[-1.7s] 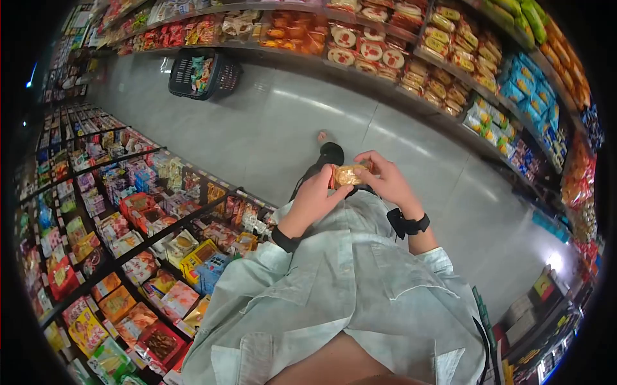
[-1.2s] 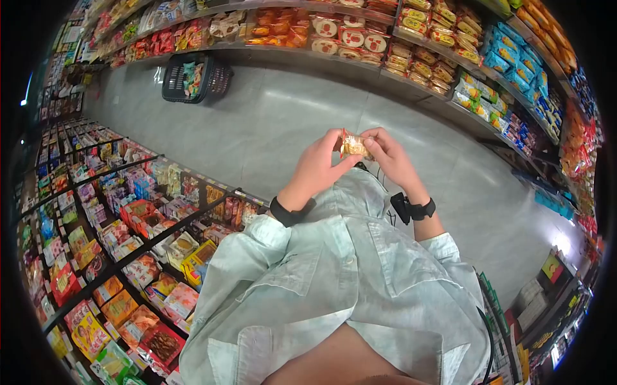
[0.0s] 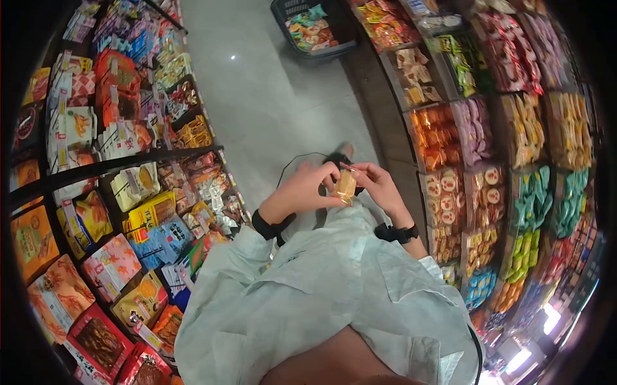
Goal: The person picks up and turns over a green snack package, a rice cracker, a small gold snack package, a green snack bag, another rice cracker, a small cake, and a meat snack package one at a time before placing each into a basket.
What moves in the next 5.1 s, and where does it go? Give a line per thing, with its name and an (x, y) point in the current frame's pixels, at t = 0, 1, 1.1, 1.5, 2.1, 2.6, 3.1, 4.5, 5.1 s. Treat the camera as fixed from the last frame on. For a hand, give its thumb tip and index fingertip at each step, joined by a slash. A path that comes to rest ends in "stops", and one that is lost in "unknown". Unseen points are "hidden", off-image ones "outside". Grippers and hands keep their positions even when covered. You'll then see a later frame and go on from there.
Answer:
small gold snack package: (345, 186) (339, 23) (327, 5) (327, 5) hidden hidden hidden hidden hidden
green and black snack bag: hidden (444, 45) (444, 45) (444, 45) (444, 45) (444, 45) (441, 46) (361, 118) (361, 134)
left hand: (345, 208)/(336, 184) outside outside (318, 2)/outside (326, 23)/(334, 22) (409, 63)/(411, 60) (442, 55)/(446, 53) (434, 91)/(427, 82) (413, 99)/(408, 85)
right hand: (355, 173)/(351, 170) (365, 3)/(365, 6) (374, 5)/(374, 9) (353, 21)/(354, 24) (351, 38)/(355, 41) (410, 98)/(412, 99) (411, 138)/(411, 141) (435, 105)/(434, 103) (411, 76)/(410, 78)

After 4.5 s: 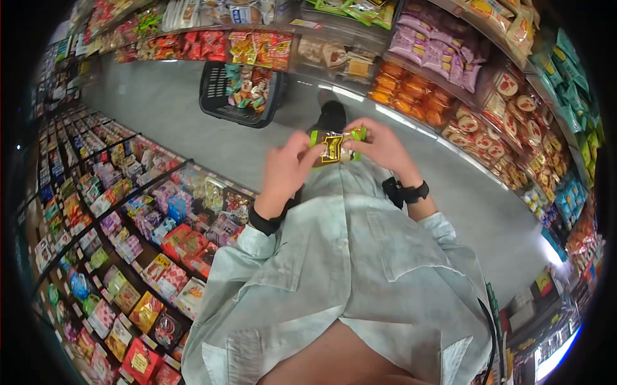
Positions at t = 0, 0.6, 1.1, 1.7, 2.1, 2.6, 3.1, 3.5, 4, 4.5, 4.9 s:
green and black snack bag: (335, 148) (354, 148) (319, 155) (255, 99) stops
left hand: (322, 148)/(308, 148) (305, 200)/(293, 189) (227, 202)/(218, 194) (147, 122)/(148, 120) (181, 151)/(183, 147) (187, 157)/(190, 148) (224, 183)/(228, 173) (271, 233)/(276, 228) (308, 202)/(315, 197) (320, 104)/(322, 96) (375, 93)/(376, 86)
right hand: (345, 142)/(347, 131) (297, 149)/(301, 142) (215, 180)/(219, 175) (207, 125)/(216, 125) (195, 178)/(202, 174) (199, 195)/(206, 190) (246, 215)/(253, 210) (272, 228)/(277, 227) (304, 224)/(307, 224) (363, 172)/(372, 163) (472, 82)/(473, 75)

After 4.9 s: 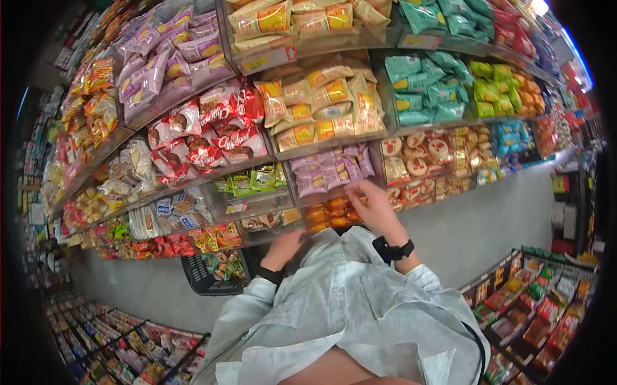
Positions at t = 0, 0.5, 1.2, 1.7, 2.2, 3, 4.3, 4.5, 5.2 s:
cream and orange cake package: (330, 75) (329, 76) (362, 240) (308, 283) (311, 324) (307, 371) hidden hidden hidden
left hand: (306, 240)/(305, 233) (330, 220)/(323, 213) (358, 261)/(361, 218) (304, 301)/(301, 268) (296, 334)/(295, 307) outside/(300, 378) (210, 342)/(208, 338) (229, 354)/(229, 347) (317, 365)/(321, 360)
right hand: (352, 195)/(350, 189) (349, 77)/(350, 68) (375, 222)/(376, 219) (307, 307)/(319, 286) (317, 336)/(317, 323) (307, 363)/(308, 359) (211, 350)/(217, 347) (221, 353)/(224, 349) (325, 362)/(328, 356)

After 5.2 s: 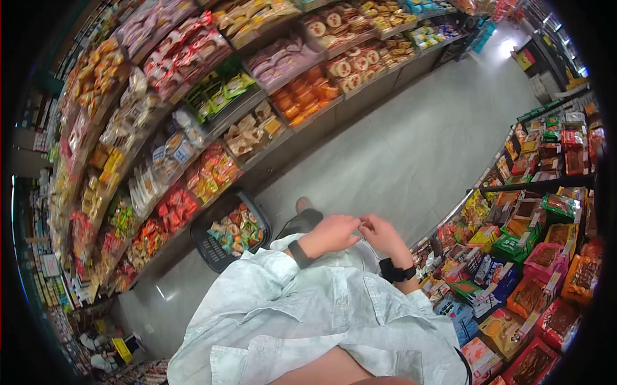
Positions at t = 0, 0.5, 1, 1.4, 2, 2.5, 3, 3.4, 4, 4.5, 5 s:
teal green snack package: outside outside outside outside outside outside outside (350, 37) (391, 105) (422, 200) (374, 266)
left hand: (354, 238)/(356, 228) (361, 172)/(365, 173) (336, 97)/(345, 90) (340, 48)/(342, 40) outside outside (340, 1)/outside (347, 43)/(334, 31) (387, 109)/(375, 95) (430, 208)/(423, 186) (383, 272)/(367, 262)
right hand: (361, 227)/(362, 222) (363, 173)/(366, 172) (338, 90)/(343, 92) (342, 41)/(345, 42) outside outside outside (362, 38)/(364, 24) (406, 118)/(401, 94) (427, 202)/(420, 186) (385, 265)/(371, 257)

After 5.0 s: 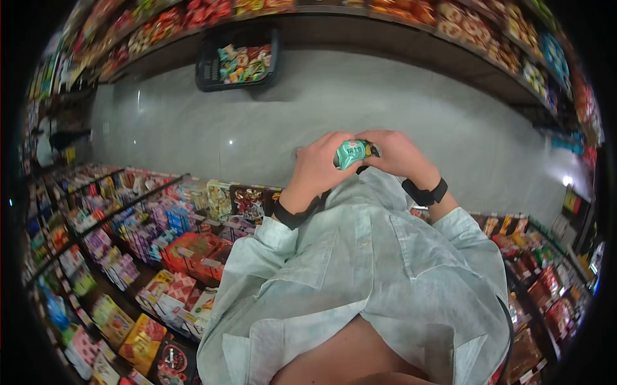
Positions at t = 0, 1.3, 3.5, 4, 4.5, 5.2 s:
teal green snack package: (353, 152) (188, 45) hidden hidden hidden hidden
left hand: (358, 163)/(352, 138) (183, 61)/(173, 63) (352, 63)/(340, 62) (362, 62)/(356, 61) (498, 86)/(491, 81) (451, 74)/(442, 77)
right hand: (364, 162)/(358, 141) (193, 39)/(196, 32) (350, 197)/(352, 199) (395, 198)/(395, 198) (490, 169)/(484, 178) (504, 149)/(501, 147)

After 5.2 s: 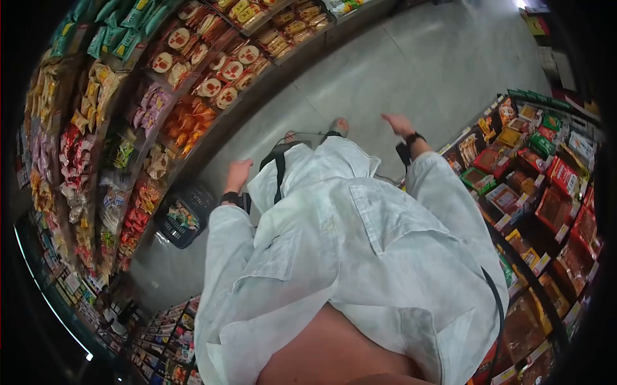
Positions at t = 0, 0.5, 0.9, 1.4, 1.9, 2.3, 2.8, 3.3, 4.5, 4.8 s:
round rice cracker in clear red wrapper: hidden (209, 25) (209, 25) (209, 25) (203, 25) (212, 38) (233, 93) (277, 166) (225, 285) (214, 282)
left hand: (249, 162)/(249, 168) (249, 184)/(250, 192) (209, 107)/(213, 116) (201, 112)/(207, 119) (214, 136)/(217, 143) (187, 78)/(189, 88) (213, 107)/(214, 100) (252, 180)/(250, 169) (220, 301)/(221, 299) (219, 299)/(221, 299)
right hand: (382, 121)/(381, 117) (337, 101)/(347, 103) (355, 90)/(365, 88) (210, 18)/(209, 15) (206, 15)/(203, 14) (216, 30)/(209, 28) (231, 116)/(226, 114) (285, 177)/(288, 170) (220, 296)/(220, 290) (199, 290)/(199, 285)

